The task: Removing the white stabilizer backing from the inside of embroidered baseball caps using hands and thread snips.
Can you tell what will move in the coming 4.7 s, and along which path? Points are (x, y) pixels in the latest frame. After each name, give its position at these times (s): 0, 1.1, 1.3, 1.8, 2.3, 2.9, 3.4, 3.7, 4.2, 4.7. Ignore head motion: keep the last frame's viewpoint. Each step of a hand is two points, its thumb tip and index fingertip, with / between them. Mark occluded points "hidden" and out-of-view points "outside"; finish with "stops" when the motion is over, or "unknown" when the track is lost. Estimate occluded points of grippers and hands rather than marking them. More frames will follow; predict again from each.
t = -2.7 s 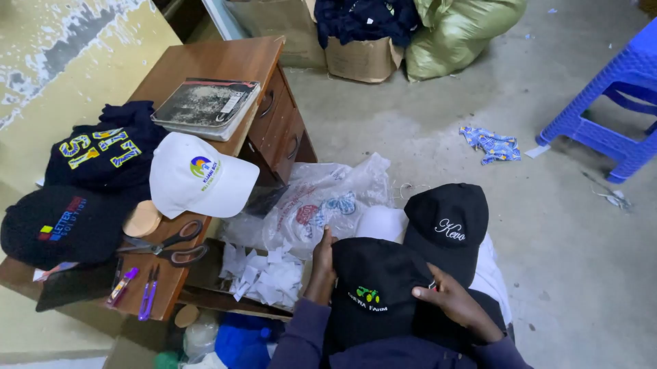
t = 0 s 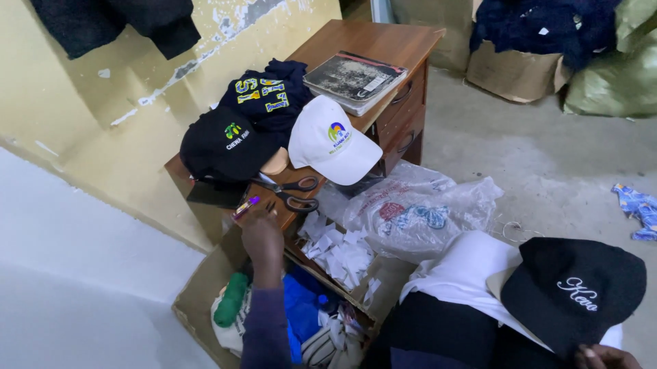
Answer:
black Kevo cap with flag patch: (575, 292) (563, 334) (575, 325) (502, 242) (617, 349) (559, 333) (560, 332) (563, 331) (561, 329) (556, 332)
purple thread snips: (269, 209) (420, 254) (482, 316) (473, 332) (466, 348) (534, 344) (533, 348) (534, 354) (546, 356) (539, 352)
beige Eng. Waithaka cap: (503, 289) (488, 345) (515, 366) (550, 337) (490, 323) stops
white stabilizer backing sheet: hidden hidden hidden (528, 227) outside (603, 319) (609, 326) (611, 327) (607, 326) (597, 331)
left hand: (274, 213)/(267, 218) (414, 257)/(423, 244) (502, 363)/(509, 312) (459, 256)/(451, 247) (478, 360)/(505, 337) (534, 360)/(545, 333) (533, 362)/(545, 336) (535, 366)/(548, 343) (537, 365)/(556, 351) (532, 355)/(546, 343)
right hand: (581, 343)/(581, 349) outside outside/(571, 360) outside/(591, 353) outside (592, 335)/(563, 354) (595, 343)/outside (597, 344)/outside (596, 343)/outside (582, 349)/outside

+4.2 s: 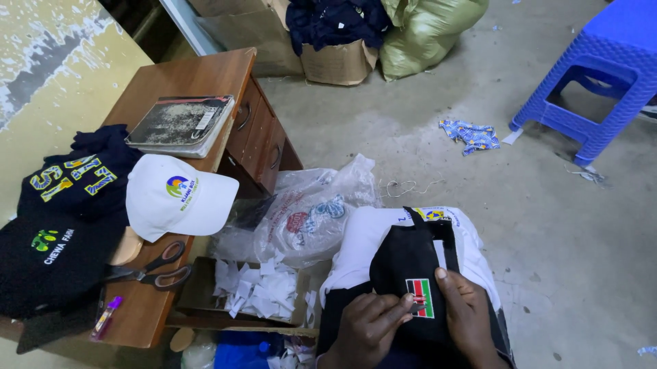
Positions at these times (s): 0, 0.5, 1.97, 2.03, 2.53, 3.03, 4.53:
black Kevo cap with flag patch: (413, 275) (413, 278) (418, 275) (419, 274) (419, 275) hidden (455, 290)
purple thread snips: (409, 304) (405, 304) (402, 305) (401, 305) (395, 303) (139, 302) (131, 319)
white stabilizer backing sheet: (439, 253) (438, 259) (446, 254) (446, 254) (448, 253) hidden (401, 305)
left hand: (409, 313)/(413, 296) (405, 307)/(405, 294) (402, 313)/(400, 291) (401, 313)/(398, 290) (396, 307)/(393, 287) (152, 304)/(142, 302) (381, 282)/(391, 274)
right hand: (439, 270)/(436, 301) (435, 279)/(433, 305) (449, 269)/(431, 282) (449, 268)/(432, 284) (452, 269)/(435, 277) unknown

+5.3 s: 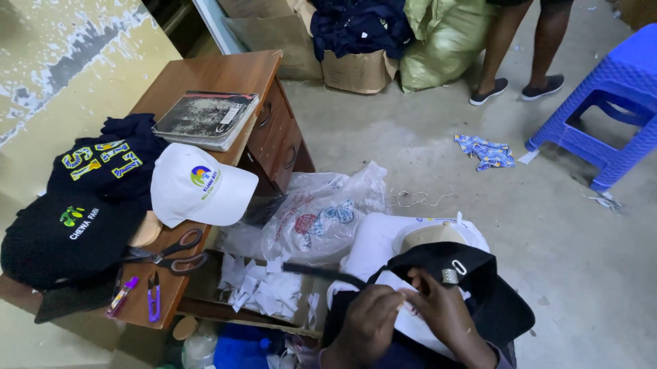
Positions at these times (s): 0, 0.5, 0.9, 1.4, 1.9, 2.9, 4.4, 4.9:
black Kevo cap with flag patch: (452, 292) (454, 296) (461, 300) (458, 300) (444, 268) (424, 251) (447, 247) (432, 255)
white stabilizer backing sheet: (411, 311) (411, 324) (411, 329) (414, 336) (403, 283) (424, 297) (446, 280) (432, 283)
left hand: (391, 300)/(396, 293) (395, 294)/(395, 300) (403, 322)/(401, 303) (405, 318)/(402, 323) (375, 282)/(377, 287) (408, 291)/(405, 299) (421, 308)/(410, 295) (403, 291)/(400, 294)
right hand: (402, 293)/(407, 277) (408, 318)/(423, 314) (411, 319)/(417, 320) (420, 327)/(419, 332) (469, 306)/(466, 313) (416, 293)/(418, 302) (446, 272)/(440, 281) (422, 281)/(426, 272)

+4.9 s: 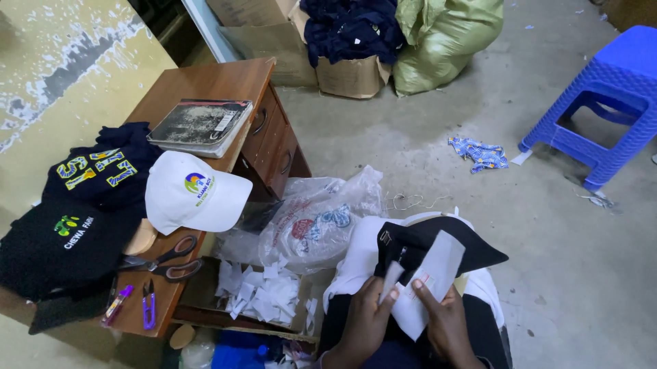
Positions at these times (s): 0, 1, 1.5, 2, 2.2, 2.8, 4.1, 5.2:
black Kevo cap with flag patch: (426, 256) (425, 253) (423, 255) (427, 257) (432, 261) (410, 275) (355, 286) (414, 288)
white stabilizer backing sheet: (426, 284) (423, 282) (429, 279) (425, 283) (429, 286) (397, 298) (405, 337) (242, 294)
left hand: (397, 292)/(395, 296) (411, 309)/(392, 309) (420, 313)/(413, 317) (416, 335)/(407, 339) (415, 321)/(418, 312) (373, 273)/(363, 278) (398, 318)/(385, 322) (252, 285)/(258, 291)
right hand: (416, 282)/(421, 273) (405, 294)/(407, 286) (405, 283)/(415, 289) (407, 279)/(407, 270) (417, 282)/(415, 280) (396, 317)/(422, 327) (406, 313)/(409, 320) (435, 311)/(444, 289)

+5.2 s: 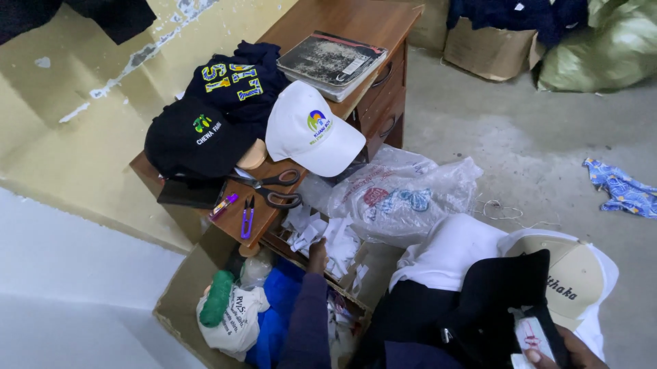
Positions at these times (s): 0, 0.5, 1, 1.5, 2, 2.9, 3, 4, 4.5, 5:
black Kevo cap with flag patch: (503, 307) (521, 294) (520, 301) (500, 277) (508, 303) (512, 286) (509, 285) (500, 279) stops
left hand: (324, 232)/(326, 239) (488, 323)/(487, 266) (461, 292)/(465, 283) (502, 337)/(515, 331) (539, 366)/(561, 311) outside outside (477, 307)/(486, 306) (501, 334)/(510, 322) (505, 340)/(506, 327)
right hand: (524, 342)/(541, 324) (564, 330)/(588, 295) (515, 346)/(546, 332) (483, 338)/(484, 316) (540, 350)/(523, 366) (536, 331)/(557, 275) (536, 324)/(550, 274) (505, 325)/(531, 328) (492, 324)/(511, 301) (492, 321)/(524, 330)

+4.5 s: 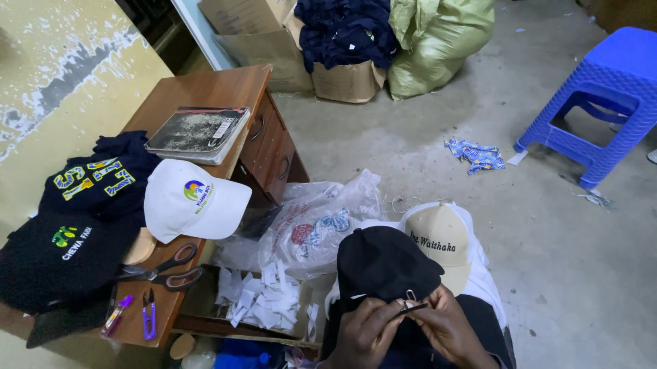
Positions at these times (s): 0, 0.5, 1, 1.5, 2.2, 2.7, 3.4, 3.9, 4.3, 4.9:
left hand: (399, 315)/(398, 302) (400, 319)/(397, 307) (375, 311)/(382, 300) (377, 311)/(381, 303) (393, 312)/(385, 315) (401, 314)/(392, 317) (395, 316)/(394, 321) (388, 315)/(395, 326) (391, 319)/(387, 336) (403, 317)/(402, 315)
right hand: (407, 308)/(414, 281) (406, 305)/(430, 301) (411, 300)/(434, 300) (410, 299)/(421, 288) (405, 304)/(413, 283) (399, 303)/(399, 287) (402, 307)/(404, 291) (399, 309)/(404, 294) (396, 311)/(398, 292) (397, 308)/(398, 299)

